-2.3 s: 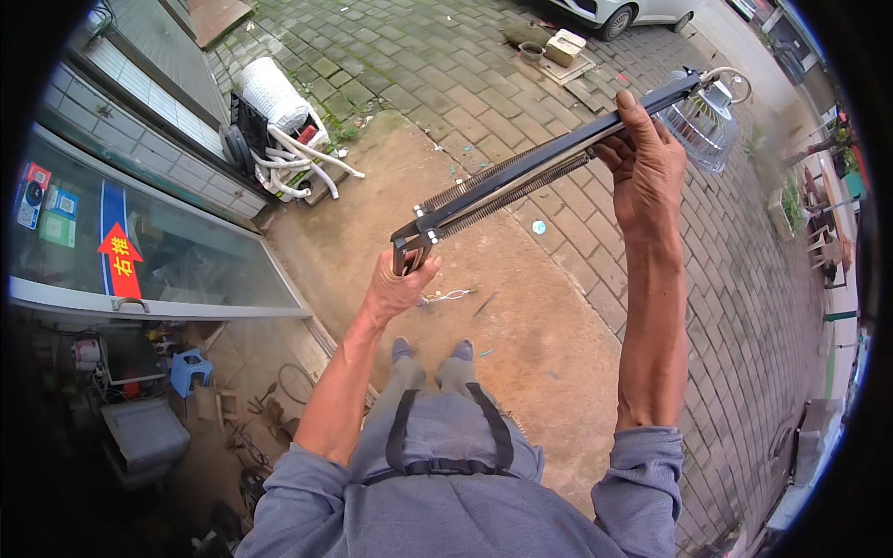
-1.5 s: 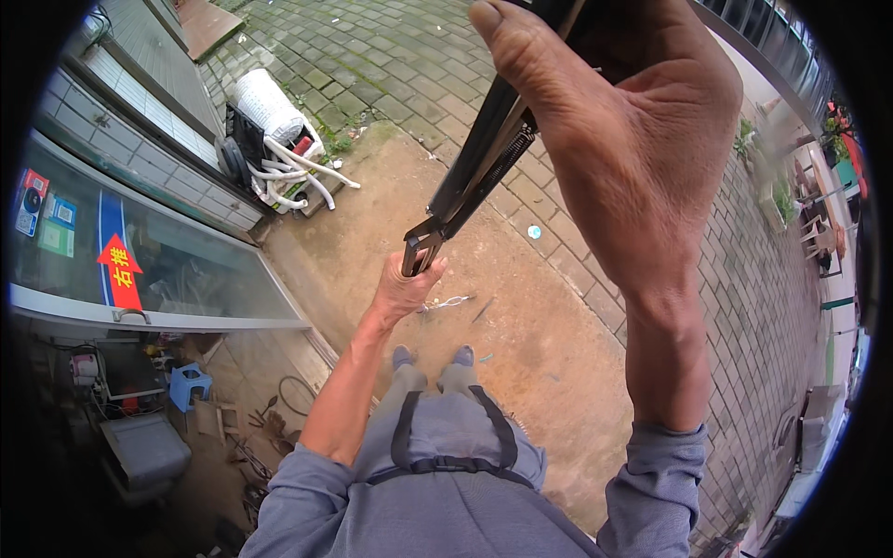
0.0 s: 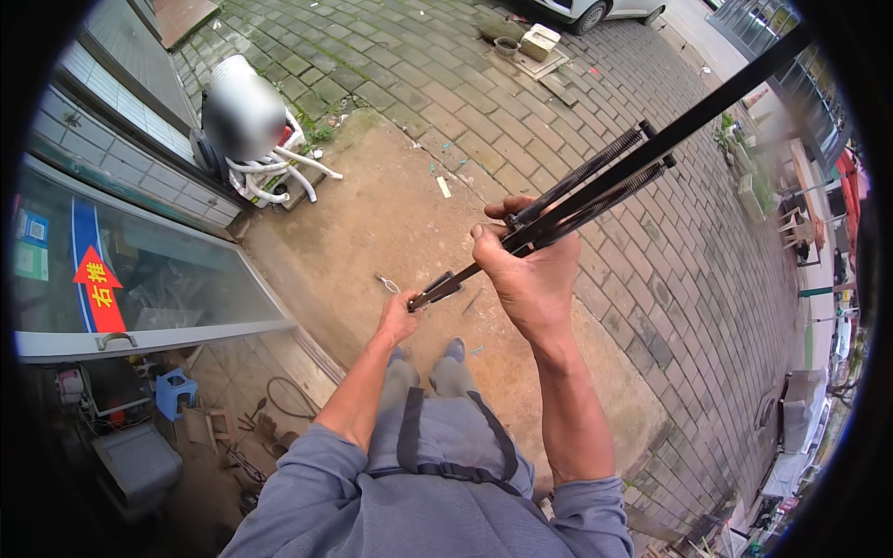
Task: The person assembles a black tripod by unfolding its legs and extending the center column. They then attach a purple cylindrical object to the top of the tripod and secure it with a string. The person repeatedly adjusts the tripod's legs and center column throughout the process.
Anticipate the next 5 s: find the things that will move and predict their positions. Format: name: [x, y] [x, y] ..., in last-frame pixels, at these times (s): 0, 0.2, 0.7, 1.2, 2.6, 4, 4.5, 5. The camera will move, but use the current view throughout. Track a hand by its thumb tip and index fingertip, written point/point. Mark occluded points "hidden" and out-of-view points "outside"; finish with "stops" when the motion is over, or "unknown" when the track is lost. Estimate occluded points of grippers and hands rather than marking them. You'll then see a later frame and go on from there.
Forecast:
black articulated-arm lamp on tripod stand: [558, 212] [588, 199] [599, 188] [582, 186] [566, 191] [573, 168] [587, 175] [580, 184]
left hand: [417, 309]/[422, 302] [416, 312]/[425, 301] [415, 313]/[422, 303] [412, 312]/[416, 306] [403, 311]/[404, 309] [509, 233]/[497, 227] [503, 262]/[489, 252] [436, 328]/[425, 289]
right hand: [482, 232]/[501, 213] [522, 211]/[533, 197] [548, 197]/[554, 188] [542, 196]/[547, 189] [534, 205]/[539, 198] [644, 83]/[643, 104] [654, 100]/[651, 114] [622, 133]/[619, 134]

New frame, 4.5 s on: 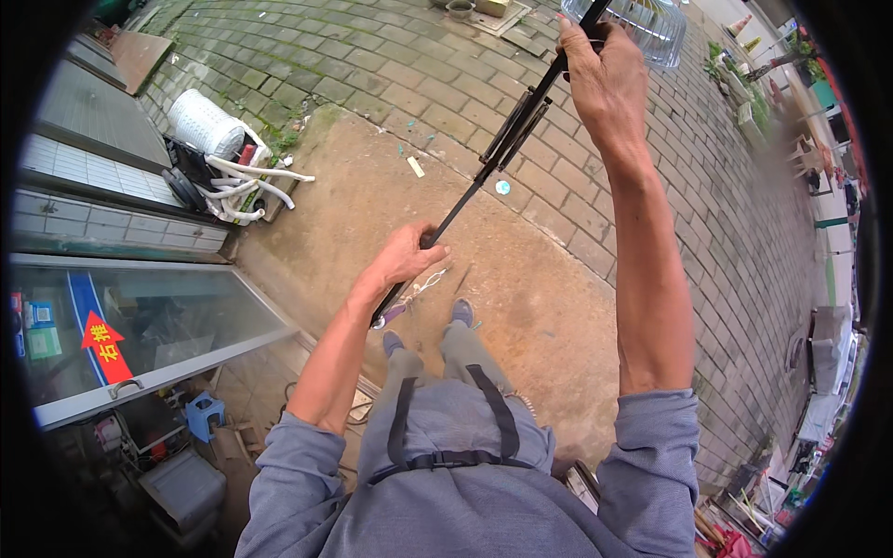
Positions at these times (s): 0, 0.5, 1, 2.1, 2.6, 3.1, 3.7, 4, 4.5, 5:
black articulated-arm lamp on tripod stand: [511, 137] [507, 148] [516, 165] [564, 212] [567, 211] [562, 214] [568, 216] [591, 234] [548, 206] [559, 201]
left hand: [446, 250]/[435, 239] [392, 328]/[380, 288] [386, 329]/[377, 310] [399, 270]/[395, 248] [503, 255]/[490, 258] [499, 260]/[484, 263] [498, 276]/[485, 250] [421, 256]/[411, 245] [363, 308]/[374, 316] [359, 307]/[377, 314]
right hand: [561, 22]/[571, 42] [528, 76]/[534, 78] [525, 124]/[531, 113] [639, 157]/[619, 156] [653, 152]/[633, 160] [653, 149]/[634, 162] [639, 151]/[621, 164] [653, 168]/[636, 179] [613, 139]/[595, 148] [621, 134]/[605, 144]

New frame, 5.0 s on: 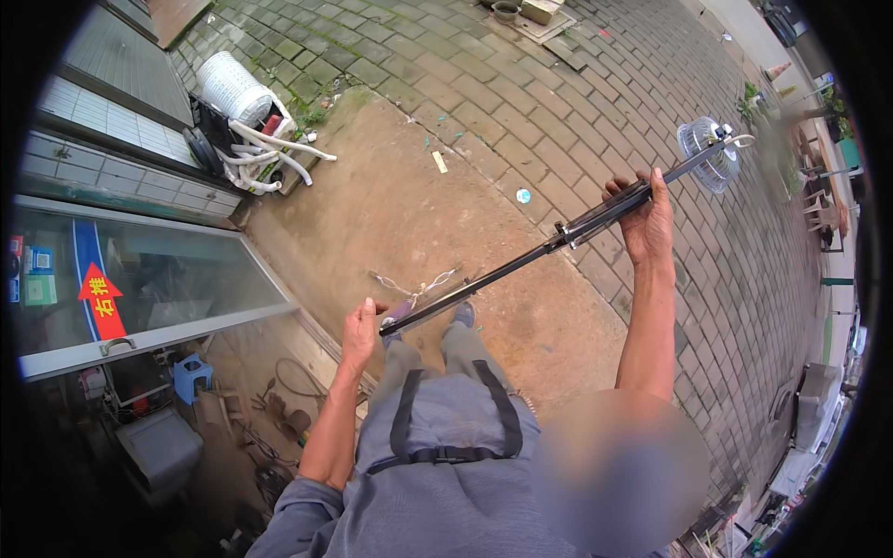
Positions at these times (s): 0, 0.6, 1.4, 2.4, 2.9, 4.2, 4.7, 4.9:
black articulated-arm lamp on tripod stand: [586, 226] [584, 230] [579, 215] [568, 218] [590, 220] [575, 224] [578, 223] [585, 218]
left hand: [368, 299]/[385, 307] [387, 348]/[385, 326] [396, 340]/[389, 318] [381, 329]/[376, 313] [394, 332]/[388, 314] [384, 336]/[378, 321] [367, 363]/[357, 353] [370, 371]/[362, 361]
right hand: [657, 170]/[639, 176] [656, 173]/[637, 179] [644, 153]/[630, 160] [634, 166]/[622, 173] [647, 176]/[634, 183] [626, 177]/[608, 183] [607, 188]/[591, 193] [605, 190]/[590, 196]

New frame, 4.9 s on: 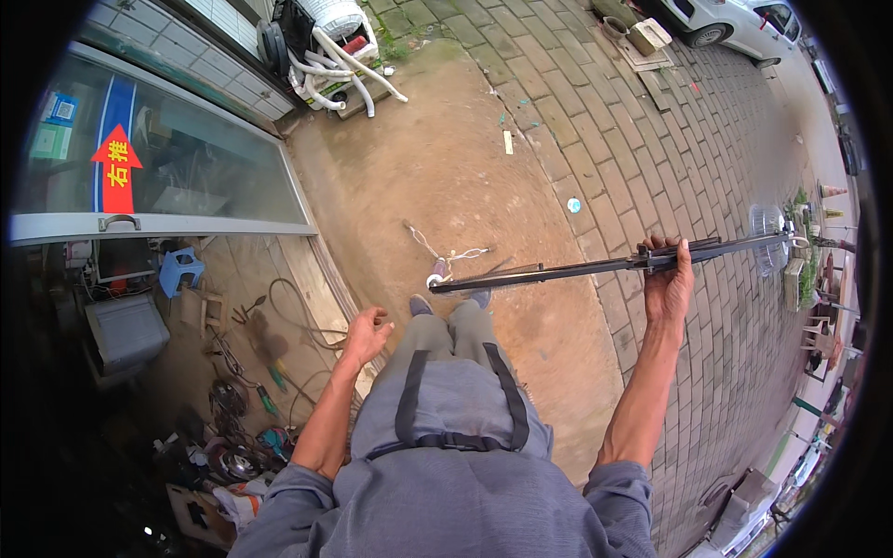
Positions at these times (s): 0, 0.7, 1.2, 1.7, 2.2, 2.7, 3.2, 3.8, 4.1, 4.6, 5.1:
black articulated-arm lamp on tripod stand: [659, 258] [664, 253] [658, 255] [659, 257] [646, 250] [644, 251] [620, 248] [605, 257] [598, 252] [595, 255] [622, 264]
left hand: [390, 326]/[383, 313] [381, 334]/[374, 322] [396, 311]/[392, 293] [512, 294]/[514, 259] [554, 276]/[542, 266] [547, 277]/[529, 273] [507, 292]/[490, 284] [502, 293]/[499, 280] [501, 290]/[499, 278] [479, 295]/[480, 268] [446, 295]/[442, 268]
right hand: [685, 241]/[669, 241] [687, 236]/[674, 237] [687, 238]/[670, 240] [688, 244]/[668, 245] [679, 233]/[661, 235] [684, 224]/[678, 225] [699, 210]/[690, 207] [650, 217]/[641, 221] [629, 216]/[623, 218] [631, 220]/[626, 222] [686, 221]/[678, 224]

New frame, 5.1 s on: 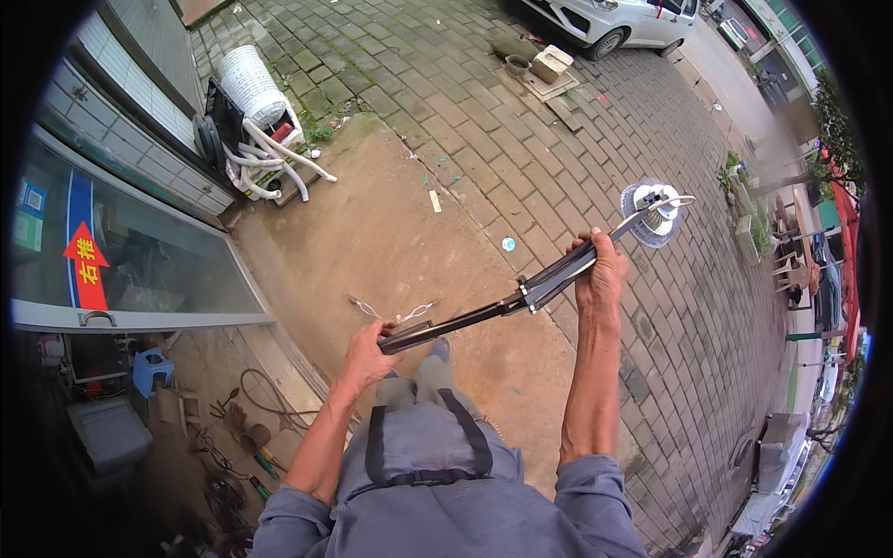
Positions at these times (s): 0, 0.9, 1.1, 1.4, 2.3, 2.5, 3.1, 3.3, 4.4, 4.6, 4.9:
black articulated-arm lamp on tripod stand: [547, 283] [474, 337] [470, 335] [462, 328] [349, 358] [337, 365] [330, 373] [315, 371] [329, 364] [325, 370] [320, 377]
left hand: [400, 350]/[391, 327] [412, 343]/[399, 318] [411, 348]/[398, 321] [410, 349]/[405, 337] [381, 345]/[364, 308] [376, 355]/[360, 314] [324, 422]/[323, 370] [300, 410]/[299, 372] [271, 399]/[264, 393] [268, 405]/[261, 398] [270, 411]/[259, 403]
right hand: [594, 228]/[590, 234] [505, 268]/[484, 281] [498, 266]/[481, 283] [534, 273]/[530, 278] [402, 302]/[408, 320] [388, 308]/[397, 325] [401, 302]/[404, 316] [383, 306]/[392, 322] [446, 310]/[444, 279] [422, 324]/[416, 287] [386, 343]/[382, 320]

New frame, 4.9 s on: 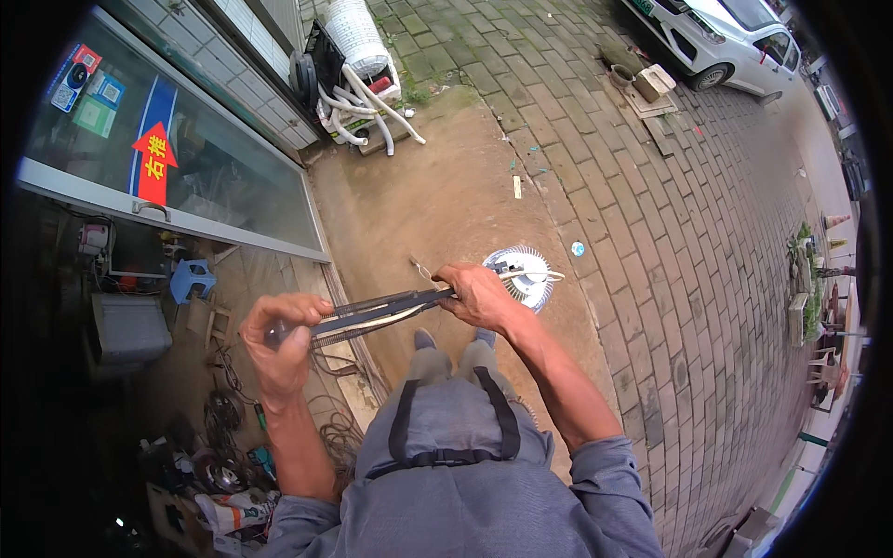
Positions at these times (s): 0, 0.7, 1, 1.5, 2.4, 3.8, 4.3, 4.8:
black articulated-arm lamp on tripod stand: [366, 315] [369, 308] [369, 309] [368, 301] [408, 297] [515, 288] [517, 276] [535, 279]
left hand: [305, 332]/[297, 321] [309, 321]/[299, 310] [300, 323]/[297, 307] [252, 311]/[314, 284] [450, 308]/[444, 296] [460, 300]/[457, 283] stops
right hand: [439, 303]/[441, 280] [452, 305]/[447, 271] [484, 295]/[480, 263] [472, 296]/[470, 264] [415, 314]/[411, 270] [412, 302]/[424, 302] [408, 299]/[423, 300] [416, 300]/[429, 302]

